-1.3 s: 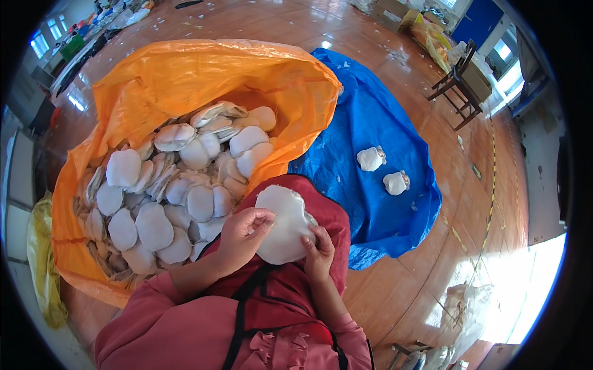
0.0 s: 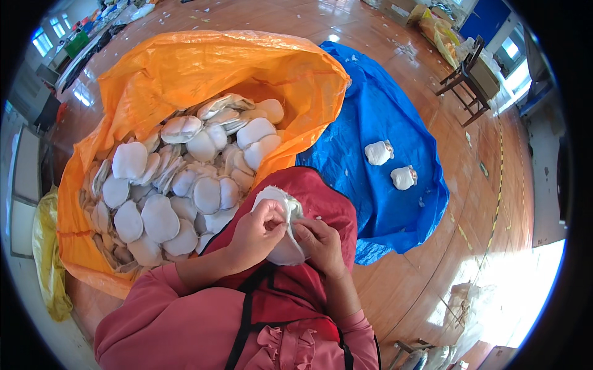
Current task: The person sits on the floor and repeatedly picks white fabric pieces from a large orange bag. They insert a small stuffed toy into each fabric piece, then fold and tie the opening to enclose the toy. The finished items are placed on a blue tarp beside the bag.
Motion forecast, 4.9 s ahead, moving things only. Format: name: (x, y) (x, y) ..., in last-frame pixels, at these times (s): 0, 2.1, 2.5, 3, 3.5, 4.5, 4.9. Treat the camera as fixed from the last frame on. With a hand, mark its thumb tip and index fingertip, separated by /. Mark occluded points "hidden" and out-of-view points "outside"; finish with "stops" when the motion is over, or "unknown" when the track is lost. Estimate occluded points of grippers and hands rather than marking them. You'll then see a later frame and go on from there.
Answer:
white fabric pouch: (283, 227) (270, 229) (277, 231) (274, 223) (271, 226) (273, 232) (276, 236)
left hand: (283, 225)/(279, 212) (279, 230)/(290, 207) (287, 244)/(302, 235) (267, 250)/(266, 243) (264, 255)/(266, 239) (269, 246)/(274, 211) (276, 240)/(282, 221)
right hand: (298, 228)/(295, 223) (289, 232)/(286, 236) (293, 230)/(294, 235) (286, 230)/(286, 236) (284, 232)/(293, 219) (284, 242)/(296, 236) (300, 238)/(302, 214)

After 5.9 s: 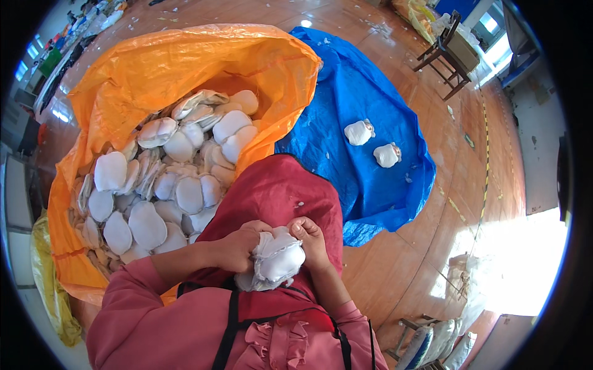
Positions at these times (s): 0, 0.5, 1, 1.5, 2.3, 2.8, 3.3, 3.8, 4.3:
left hand: (258, 271)/(275, 252) (263, 266)/(273, 258) (270, 266)/(272, 260) (271, 257)/(270, 251) (262, 267)/(270, 259) (265, 256)/(268, 253) (262, 269)/(268, 253) (269, 255)/(274, 240) (266, 250)/(279, 247)
right hand: (296, 226)/(290, 226) (277, 240)/(273, 233) (277, 236)/(276, 241) (282, 239)/(282, 247) (274, 243)/(275, 250) (293, 270)/(275, 244) (278, 271)/(275, 251) (283, 247)/(275, 239) (292, 259)/(282, 245)

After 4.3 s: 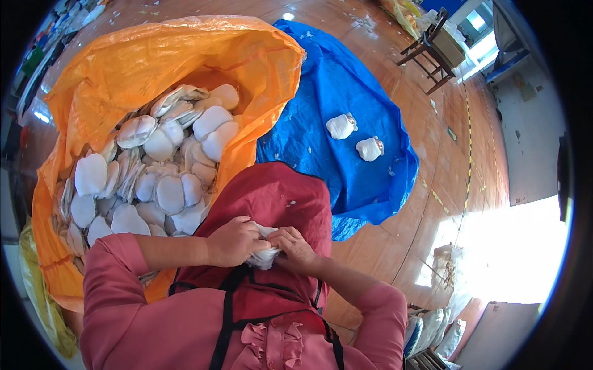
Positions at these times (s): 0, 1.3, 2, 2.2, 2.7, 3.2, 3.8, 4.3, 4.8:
white fabric pouch: (263, 248) (257, 206) (253, 209) (252, 208) (250, 201) (249, 193) (247, 192) (249, 190) (252, 193)
left hand: (252, 250)/(265, 246) (251, 215)/(256, 211) (241, 234)/(246, 211) (239, 233)/(247, 212) (240, 224)/(247, 209) (241, 217)/(241, 214) (234, 217)/(244, 215) (237, 208)/(244, 208) (243, 206)/(258, 204)
right hand: (278, 257)/(268, 244) (269, 219)/(265, 212) (261, 233)/(258, 217) (258, 234)/(258, 216) (258, 224)/(258, 212) (261, 225)/(250, 215) (262, 222)/(248, 213) (263, 221)/(251, 206) (259, 217)/(258, 198)

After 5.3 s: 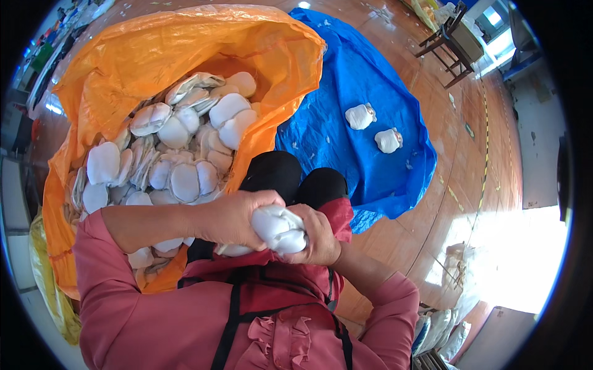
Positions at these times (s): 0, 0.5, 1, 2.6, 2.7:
white fabric pouch: (275, 230) (287, 195) (267, 245) (264, 259) (264, 259)
left hand: (263, 248)/(282, 211) (273, 221)/(298, 174) (267, 244)/(271, 223) (260, 250)/(266, 246) (260, 249)/(267, 247)
right hand: (277, 253)/(285, 211) (287, 234)/(299, 168) (271, 251)/(275, 226) (274, 255)/(275, 239) (273, 253)/(275, 240)

